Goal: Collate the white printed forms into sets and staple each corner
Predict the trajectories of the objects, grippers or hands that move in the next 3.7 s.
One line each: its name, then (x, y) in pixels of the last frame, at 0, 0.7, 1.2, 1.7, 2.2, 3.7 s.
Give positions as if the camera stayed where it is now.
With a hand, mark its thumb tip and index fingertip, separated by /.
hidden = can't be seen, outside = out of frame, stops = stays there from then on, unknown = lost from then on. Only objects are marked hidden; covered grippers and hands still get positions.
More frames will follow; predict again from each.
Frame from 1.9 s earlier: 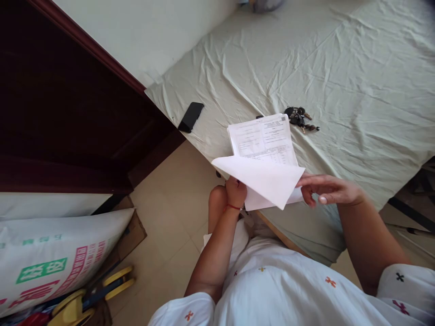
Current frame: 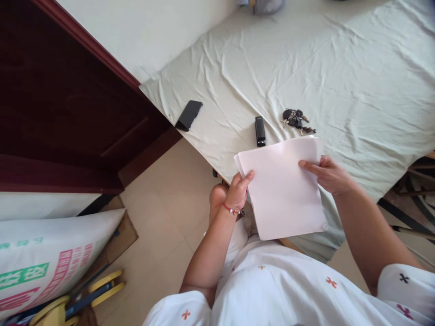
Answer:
stack of white printed forms: (283, 187) (287, 200) (290, 201) (289, 199) (292, 185) (292, 181)
left hand: (255, 170)/(257, 165) (259, 173)/(262, 169) (258, 172)/(264, 170) (255, 163)/(262, 168) (256, 146)/(259, 149) (254, 141)/(266, 136)
right hand: (300, 164)/(298, 167) (264, 158)/(252, 150) (253, 168)/(245, 170) (272, 152)/(271, 157) (274, 141)/(274, 145) (275, 137)/(276, 141)

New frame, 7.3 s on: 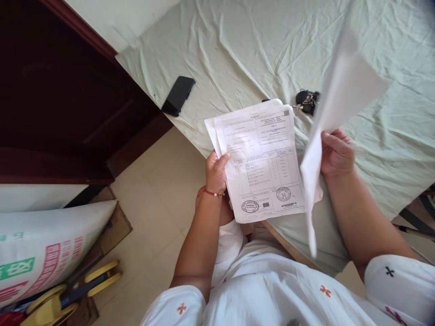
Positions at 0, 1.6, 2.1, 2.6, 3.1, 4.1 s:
stack of white printed forms: (260, 163) (244, 164) (261, 161) (256, 161) (239, 167) (260, 160)
sheaf of white forms with blank top sheet: hidden (287, 145) (387, 156) (323, 138) (284, 149) (385, 149)

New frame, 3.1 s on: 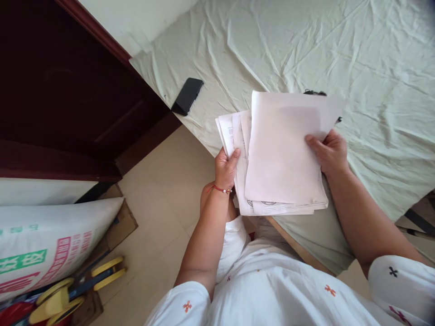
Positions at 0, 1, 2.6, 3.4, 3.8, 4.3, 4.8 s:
stack of white printed forms: (245, 163) (265, 157) (264, 156) (244, 164) (243, 164) (255, 159) (262, 162)
sheaf of white forms with blank top sheet: (289, 147) (391, 146) (331, 133) (288, 149) (290, 158) (318, 138) (325, 143)
left hand: (240, 149)/(239, 143) (233, 146)/(237, 140) (235, 146)/(239, 141) (238, 147)/(242, 144) (231, 145)/(239, 145) stops
right hand: (306, 138)/(310, 129) (339, 127)/(331, 132) (332, 130)/(334, 131) (306, 140)/(310, 127) (304, 141)/(307, 139) (333, 132)/(336, 130) (323, 133)/(320, 130)

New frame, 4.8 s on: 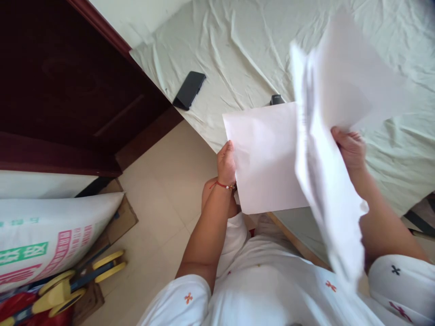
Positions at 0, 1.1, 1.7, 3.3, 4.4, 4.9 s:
stack of white printed forms: (265, 158) (247, 160) (246, 162) (267, 158) (249, 163) (248, 163)
sheaf of white forms with blank top sheet: (330, 140) (295, 144) (292, 147) hidden (294, 139) (292, 139)
left hand: (231, 140)/(238, 144) (237, 145)/(248, 146) (241, 145)/(249, 139) (234, 143)/(242, 137) (238, 147)/(241, 141) (241, 148)/(249, 142)
right hand: (328, 130)/(325, 127) (314, 135)/(314, 136) (311, 137)/(312, 136) unknown

